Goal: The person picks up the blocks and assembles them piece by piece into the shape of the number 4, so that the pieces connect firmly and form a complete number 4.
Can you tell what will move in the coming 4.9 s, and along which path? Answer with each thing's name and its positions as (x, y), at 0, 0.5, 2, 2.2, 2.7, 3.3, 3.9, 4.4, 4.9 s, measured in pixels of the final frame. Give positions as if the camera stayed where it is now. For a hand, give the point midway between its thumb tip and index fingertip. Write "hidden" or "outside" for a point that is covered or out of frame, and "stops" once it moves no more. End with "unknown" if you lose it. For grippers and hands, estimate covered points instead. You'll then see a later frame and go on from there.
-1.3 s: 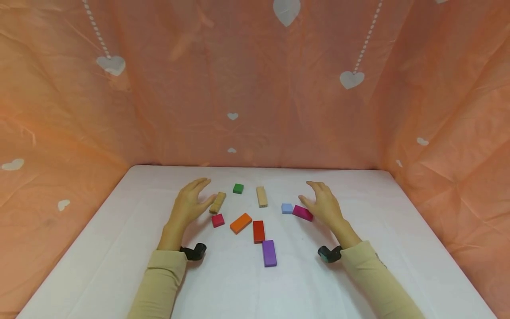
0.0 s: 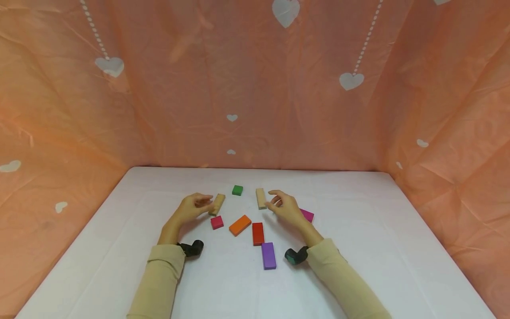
long natural wood block: (218, 204) (218, 204) (217, 204) (217, 203) (219, 204) (222, 204) (224, 204) stops
left hand: (209, 202) (209, 206) (210, 207) (210, 208) (213, 208) (215, 208) (217, 207) (220, 208) (222, 207)
right hand: (264, 199) (250, 200) (236, 190) stops

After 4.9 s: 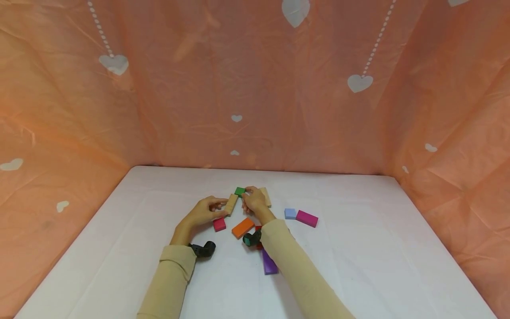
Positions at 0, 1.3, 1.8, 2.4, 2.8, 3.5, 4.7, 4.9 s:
left hand: (225, 208) (229, 208) (228, 208) (222, 209) (218, 213) (216, 222) stops
right hand: (240, 192) (240, 191) (240, 191) (241, 192) (244, 197) (250, 209) (247, 219) (247, 220)

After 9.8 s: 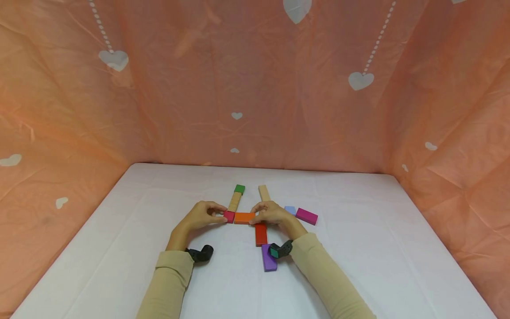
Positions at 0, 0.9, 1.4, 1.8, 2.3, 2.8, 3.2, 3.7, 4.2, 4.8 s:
small light blue square block: (291, 210) (291, 210) (291, 210) (291, 210) (290, 211) (290, 211) (290, 211) (287, 212) (283, 213) (279, 215)
left hand: (224, 217) (230, 216) (233, 216) stops
right hand: (247, 219) (250, 217) (274, 211) (286, 209) (289, 211) (289, 212) (289, 212) (286, 213) (283, 214) (279, 217)

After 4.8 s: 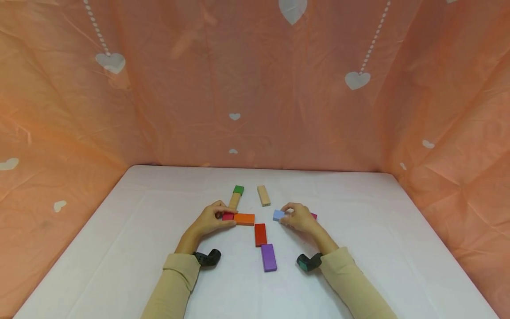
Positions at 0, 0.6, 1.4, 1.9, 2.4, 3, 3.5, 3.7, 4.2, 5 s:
small light blue square block: (278, 215) (274, 216) (272, 216) (272, 215) (272, 215) (272, 217) (272, 217) (272, 217) (271, 217) (266, 219)
right hand: (278, 217) (273, 218) (269, 218) (267, 221) (260, 232) (272, 217) (274, 216) (274, 217) (273, 217) (269, 219)

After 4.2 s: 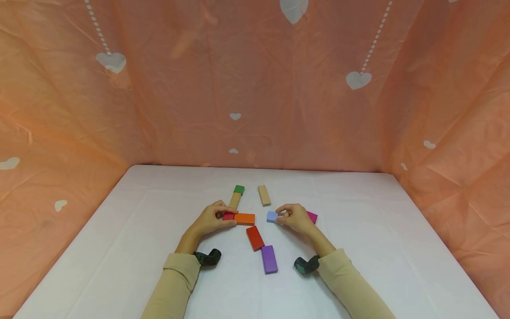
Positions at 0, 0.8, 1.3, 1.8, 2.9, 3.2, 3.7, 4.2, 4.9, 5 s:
small light blue square block: (272, 217) (267, 219) (265, 219) (264, 220) stops
right hand: (274, 217) (269, 218) (267, 219) (266, 220) (263, 220) (263, 220) (261, 220) (261, 219) (279, 215) (284, 215)

